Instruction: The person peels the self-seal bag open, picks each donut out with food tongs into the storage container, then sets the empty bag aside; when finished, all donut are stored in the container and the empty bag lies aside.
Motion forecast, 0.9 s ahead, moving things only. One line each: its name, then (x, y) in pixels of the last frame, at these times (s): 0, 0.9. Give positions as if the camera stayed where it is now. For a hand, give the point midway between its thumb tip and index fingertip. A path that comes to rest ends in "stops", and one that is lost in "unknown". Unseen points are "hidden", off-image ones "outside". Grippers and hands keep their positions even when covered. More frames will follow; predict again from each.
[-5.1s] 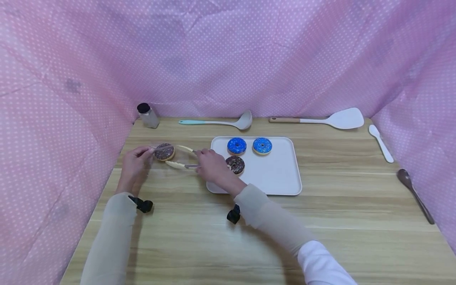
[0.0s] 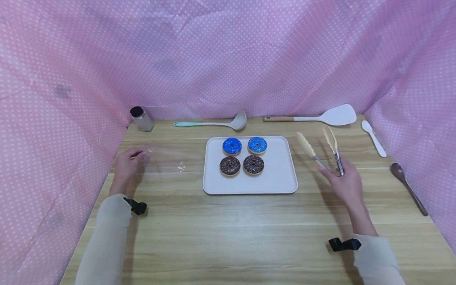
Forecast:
cream-tipped metal food tongs: (327, 156) (339, 160)
right hand: (332, 161) (344, 164)

